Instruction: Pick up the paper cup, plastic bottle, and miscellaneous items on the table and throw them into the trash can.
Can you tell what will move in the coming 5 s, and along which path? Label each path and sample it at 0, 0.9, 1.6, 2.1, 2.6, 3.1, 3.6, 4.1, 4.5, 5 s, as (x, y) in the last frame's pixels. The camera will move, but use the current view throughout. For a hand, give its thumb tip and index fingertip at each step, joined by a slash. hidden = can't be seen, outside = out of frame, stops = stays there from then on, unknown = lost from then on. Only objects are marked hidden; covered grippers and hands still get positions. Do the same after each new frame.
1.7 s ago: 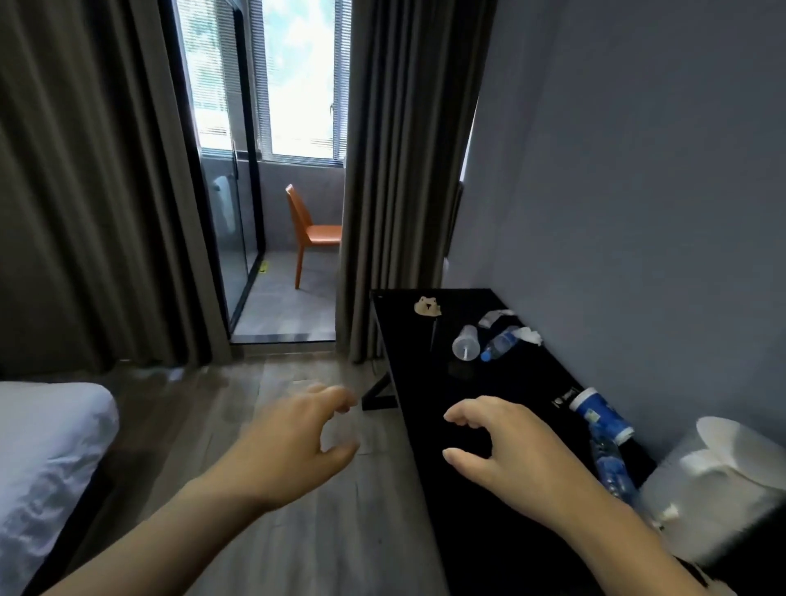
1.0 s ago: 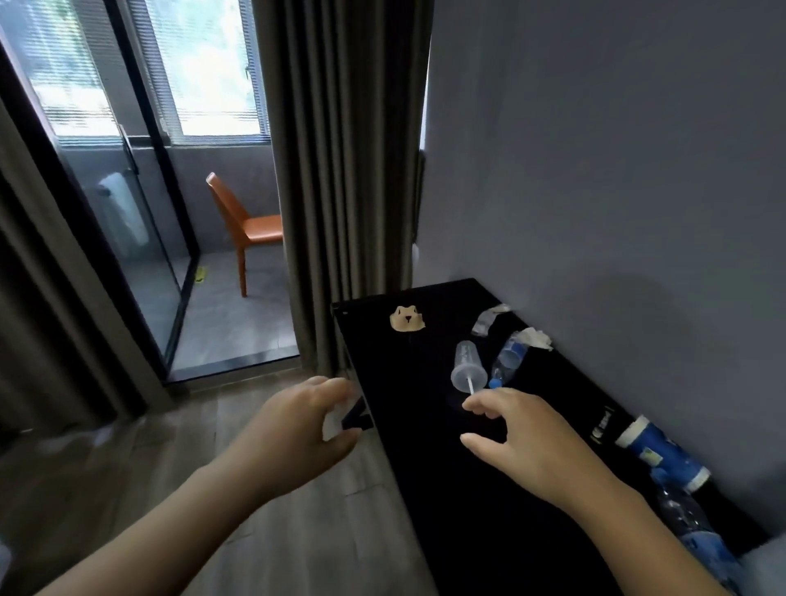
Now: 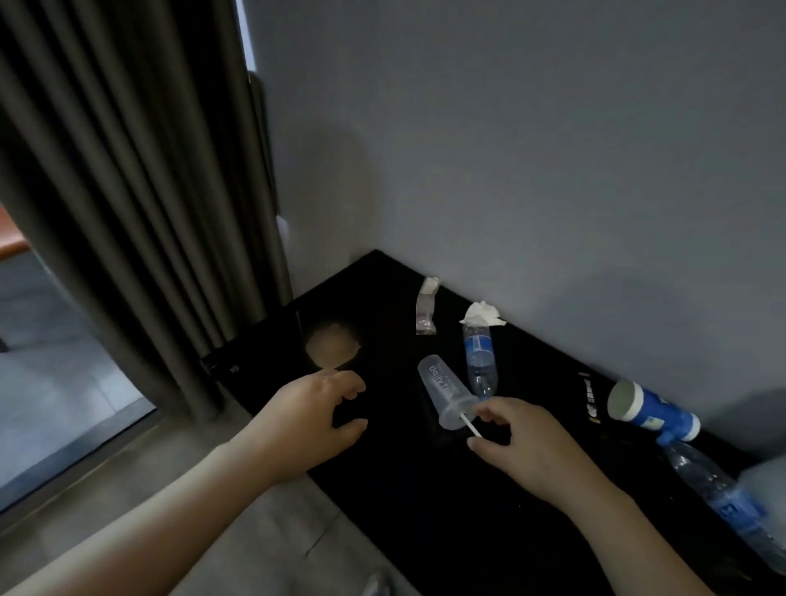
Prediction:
clear plastic cup with straw: (447, 392) (447, 392) (421, 400) (419, 402) (432, 396) (439, 390) stops
brown cardboard cup holder: (332, 345) (332, 345) (341, 343) (343, 346) (367, 338) (377, 329) stops
crumpled white tissue: (483, 315) (483, 315) (483, 315) (483, 315) (483, 315) (483, 315) (489, 316) (484, 320) (493, 320) (445, 282)
left hand: (373, 417)/(374, 381) (366, 332)/(362, 323) (343, 340)/(346, 324) (344, 350)/(349, 331) (366, 346)/(371, 322) (434, 311)/(436, 296) (478, 314)/(489, 301) (472, 317)/(472, 311) (490, 319)/(483, 317) (443, 308)/(442, 289)
right hand: (465, 442)/(464, 414) (448, 380)/(457, 363) (410, 392)/(438, 378) (402, 397)/(438, 383) (415, 391)/(450, 378) (424, 383)/(457, 373) stops

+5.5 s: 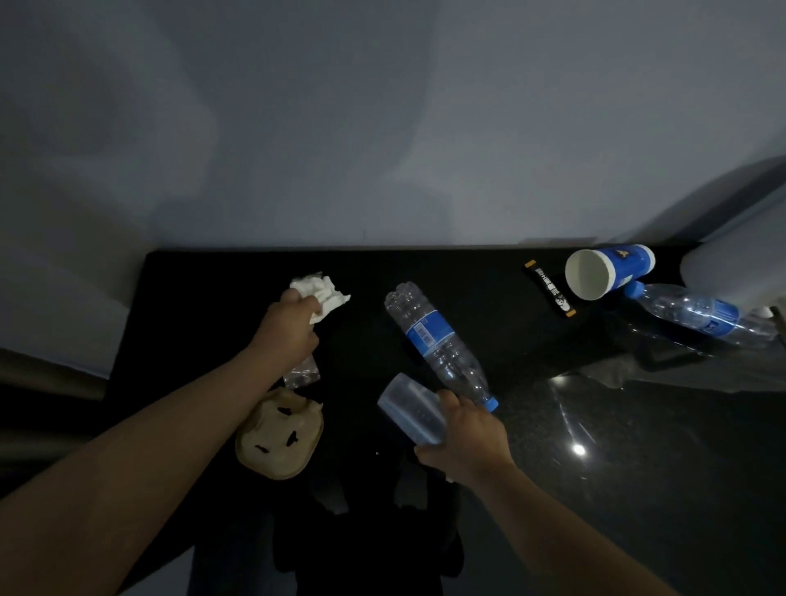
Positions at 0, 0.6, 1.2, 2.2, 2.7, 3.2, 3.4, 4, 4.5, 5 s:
clear plastic cup with straw: (416, 410) (414, 421) (433, 473) outside hidden hidden outside outside outside outside
brown cardboard cup holder: (280, 434) (280, 434) (296, 430) outside hidden outside outside outside outside outside
crumpled white tissue: (319, 295) (258, 383) (255, 379) outside outside outside outside outside outside outside
clear plastic wrapper: (301, 367) (284, 483) (291, 480) outside outside outside outside outside outside outside
left hand: (311, 336)/(317, 312) (293, 444)/(269, 400) (301, 437)/(272, 390) outside outside outside outside outside outside outside
right hand: (415, 447)/(433, 391) (412, 457)/(433, 407) (413, 494)/(445, 448) outside unknown

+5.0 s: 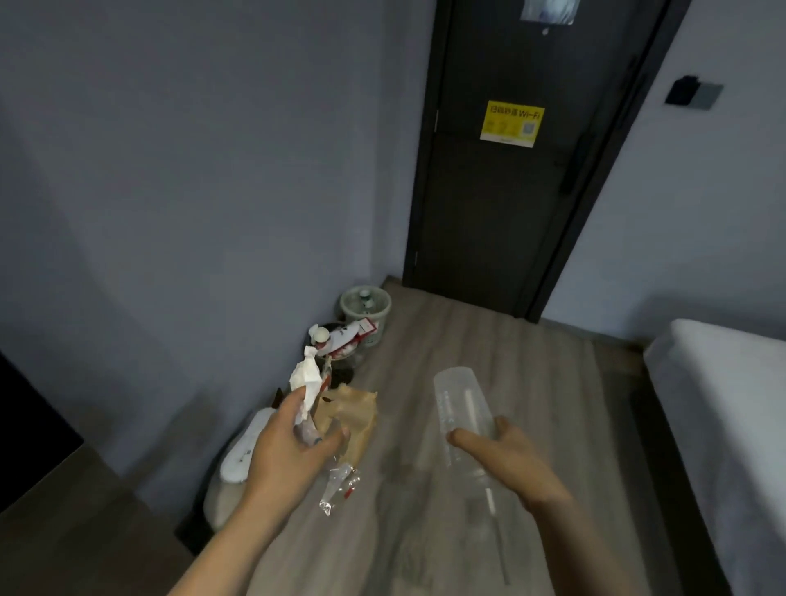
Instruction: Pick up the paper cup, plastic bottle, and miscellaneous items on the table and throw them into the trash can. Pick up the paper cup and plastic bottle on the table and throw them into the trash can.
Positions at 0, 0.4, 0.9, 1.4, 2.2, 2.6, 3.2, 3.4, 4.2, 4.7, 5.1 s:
clear plastic cup with straw: (465, 418) (431, 317) (389, 249) (367, 243) (338, 317) (334, 321) (337, 289) (337, 289) hidden hidden hidden
brown cardboard cup holder: (348, 417) (353, 317) (336, 252) (335, 257) (336, 338) (335, 339) (331, 309) (331, 309) hidden hidden hidden
crumpled white tissue: (306, 379) (323, 295) (313, 237) (317, 247) (321, 331) (322, 332) (320, 304) (320, 304) hidden hidden hidden
clear plastic wrapper: (338, 482) (349, 352) (332, 272) (333, 268) (336, 346) (333, 346) (325, 312) (325, 312) hidden hidden hidden
left hand: (346, 430)/(334, 398) (352, 327)/(339, 302) (335, 255)/(322, 243) (335, 255)/(320, 253) (336, 334)/(327, 336) (337, 331)/(324, 338) (321, 284)/(314, 286) (322, 261)/(313, 265) (282, 207)/(258, 204) (392, 336)/(357, 345) outside
right hand: (449, 436)/(471, 430) (421, 330)/(445, 327) (382, 252)/(402, 253) (362, 243)/(372, 247) (339, 322)/(344, 320) (330, 322)/(337, 322) (345, 274)/(346, 270) (342, 250)/(342, 249) (286, 189)/(262, 182) (349, 293)/(306, 299) outside

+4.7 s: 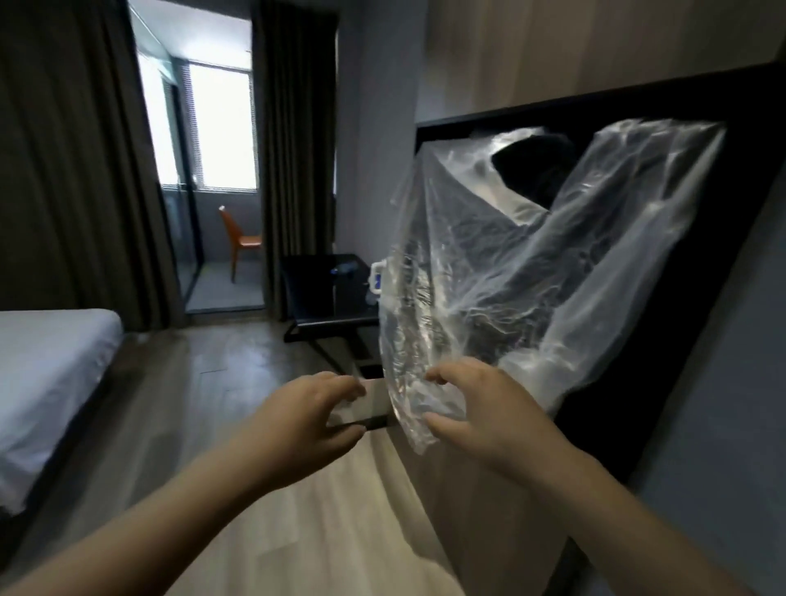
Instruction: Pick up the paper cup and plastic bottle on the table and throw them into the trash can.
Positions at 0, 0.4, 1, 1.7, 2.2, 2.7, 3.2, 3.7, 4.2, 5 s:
left hand: (371, 423)/(375, 387) (260, 347)/(266, 325) (271, 278)/(273, 268) (244, 252)/(248, 247) (265, 240)/(269, 237) (281, 240)/(286, 238) (305, 245)/(311, 244) (338, 258)/(345, 257) (364, 277)/(371, 276) (365, 284)/(372, 281)
right hand: (420, 411)/(419, 373) (291, 338)/(296, 315) (295, 279)/(295, 269) (263, 256)/(267, 251) (283, 246)/(288, 242) (299, 247)/(306, 246) (322, 255)/(331, 255) (355, 273)/(366, 273) (361, 291)/(374, 291) (361, 294)/(373, 292)

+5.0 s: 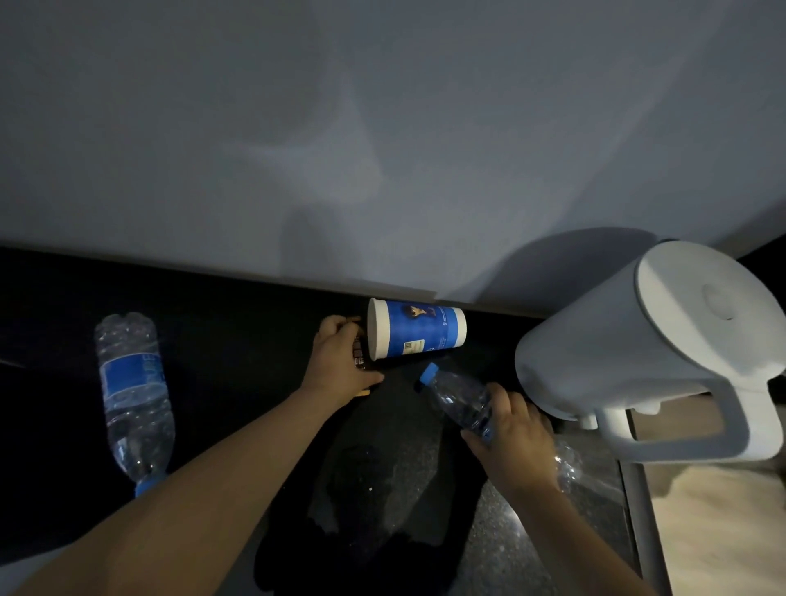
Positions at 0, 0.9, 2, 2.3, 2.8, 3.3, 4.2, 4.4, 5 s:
blue paper cup: (416, 328) (426, 334) hidden hidden hidden outside outside outside outside
black and orange sachet: (359, 356) (425, 328) hidden hidden hidden outside outside outside outside
plastic bottle with blue cap: (485, 418) (515, 469) hidden hidden hidden hidden outside outside outside
left hand: (378, 375)/(359, 329) (414, 367)/(400, 310) unknown
right hand: (463, 433)/(489, 387) (493, 486)/(525, 442) unknown

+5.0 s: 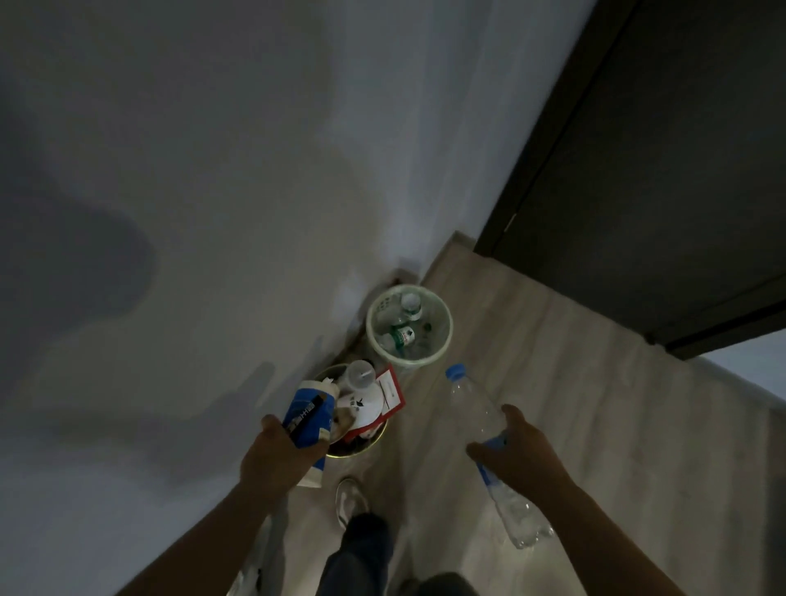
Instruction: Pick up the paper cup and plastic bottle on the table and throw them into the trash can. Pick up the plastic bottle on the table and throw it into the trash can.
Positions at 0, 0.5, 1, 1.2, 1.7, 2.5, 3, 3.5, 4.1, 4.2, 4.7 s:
blue paper cup: (309, 426) (332, 391) (334, 389) (336, 382) (354, 343) hidden hidden hidden hidden hidden hidden
black and orange sachet: (302, 414) (328, 381) (330, 383) hidden hidden hidden hidden hidden hidden hidden hidden
plastic bottle with blue cap: (496, 455) (447, 350) (430, 336) (427, 322) (439, 295) hidden hidden hidden hidden hidden hidden
left hand: (326, 441)/(283, 435) (347, 393)/(318, 396) (352, 394)/(318, 392) (355, 387)/(321, 377) (364, 345)/(341, 342) unknown
right hand: (461, 447)/(494, 410) (427, 342)/(447, 337) (420, 328)/(432, 329) (422, 326)/(437, 323) (439, 306)/(438, 294) unknown

